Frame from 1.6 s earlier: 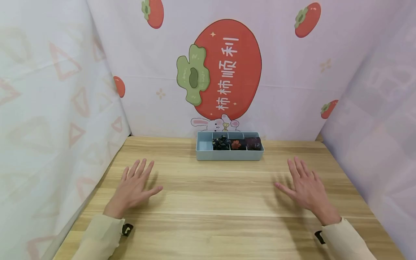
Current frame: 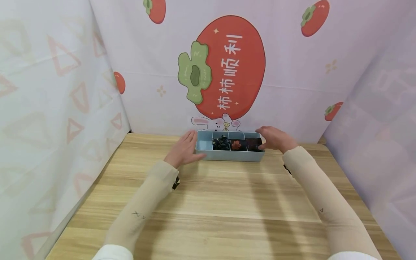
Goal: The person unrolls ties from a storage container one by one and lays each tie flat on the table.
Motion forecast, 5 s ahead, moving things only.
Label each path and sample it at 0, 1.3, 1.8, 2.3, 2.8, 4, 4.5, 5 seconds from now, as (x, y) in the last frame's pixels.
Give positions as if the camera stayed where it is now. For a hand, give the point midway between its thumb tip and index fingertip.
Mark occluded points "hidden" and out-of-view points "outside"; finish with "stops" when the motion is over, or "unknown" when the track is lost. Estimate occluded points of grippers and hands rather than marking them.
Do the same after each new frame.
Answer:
dark brown tie with blue pattern: (254, 144) (251, 144) (251, 145) (252, 145) (253, 143) (256, 136) (256, 134) (250, 145)
right hand: (259, 141) (253, 148) (252, 150) (251, 149) (254, 147) (259, 137) (259, 134) (253, 145)

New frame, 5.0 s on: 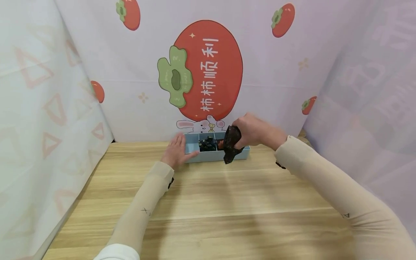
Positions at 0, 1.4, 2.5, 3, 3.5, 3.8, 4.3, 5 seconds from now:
dark brown tie with blue pattern: (231, 142) (203, 183) (205, 186) (208, 185) (208, 186) (208, 189) (205, 187) (210, 186)
left hand: (191, 144) (191, 144) (191, 144) (182, 157) (193, 180) (201, 189) (203, 192) (204, 191)
right hand: (235, 143) (208, 181) (213, 185) (222, 187) (215, 179) (204, 181) (203, 183) (216, 178)

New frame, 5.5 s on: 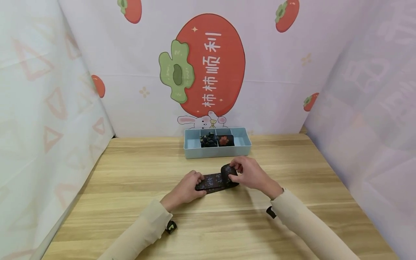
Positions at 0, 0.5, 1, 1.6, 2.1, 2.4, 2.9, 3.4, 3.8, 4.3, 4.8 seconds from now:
dark brown tie with blue pattern: (216, 181) (218, 180) (215, 180) (211, 181) (206, 182) (205, 181) (208, 180) (212, 181) (215, 180) stops
left hand: (205, 187) (200, 188) (194, 187) (191, 187) (190, 187) stops
right hand: (230, 173) (243, 175) (240, 172) (219, 171) (214, 176) (217, 177) (224, 175) (232, 172) (241, 171) (253, 171) (248, 170)

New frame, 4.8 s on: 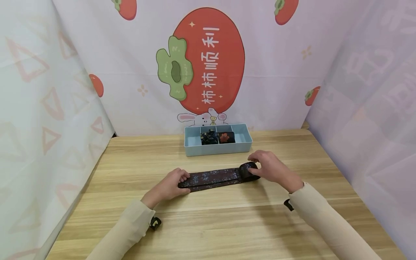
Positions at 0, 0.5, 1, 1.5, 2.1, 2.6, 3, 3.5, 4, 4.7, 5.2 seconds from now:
left hand: (189, 186) (187, 186) (187, 185) (184, 185) (184, 185) (184, 185) (181, 185) (175, 185) stops
right hand: (249, 167) (239, 171) (243, 170) (251, 168) (262, 166) (271, 165) (264, 164) (252, 167) (250, 168) (264, 165) (276, 162)

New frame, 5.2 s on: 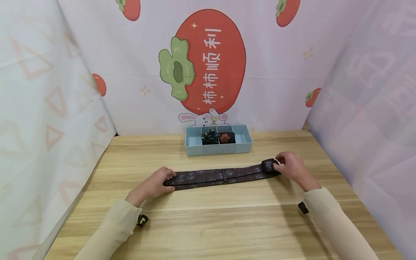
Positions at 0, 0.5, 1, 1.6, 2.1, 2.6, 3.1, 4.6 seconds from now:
left hand: (175, 184) (174, 184) (175, 184) (175, 184) (173, 183) (169, 183) (168, 183) (163, 183)
right hand: (276, 163) (269, 163) (265, 165) (271, 162) (280, 159) (283, 159) (275, 158) (289, 156)

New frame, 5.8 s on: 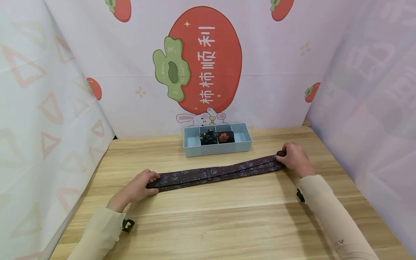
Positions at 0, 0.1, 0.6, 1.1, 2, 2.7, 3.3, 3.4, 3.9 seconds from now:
dark brown tie with blue pattern: (217, 174) (217, 174) (221, 172) (223, 172) (222, 173) (223, 172) (222, 168) (222, 168) (221, 164)
left hand: (159, 186) (159, 186) (159, 186) (157, 185) (151, 187) (151, 187) (150, 180) (150, 178) (150, 173)
right hand: (282, 156) (282, 155) (294, 152) (302, 151) (305, 153) (307, 163) (305, 162) (304, 161) (301, 150)

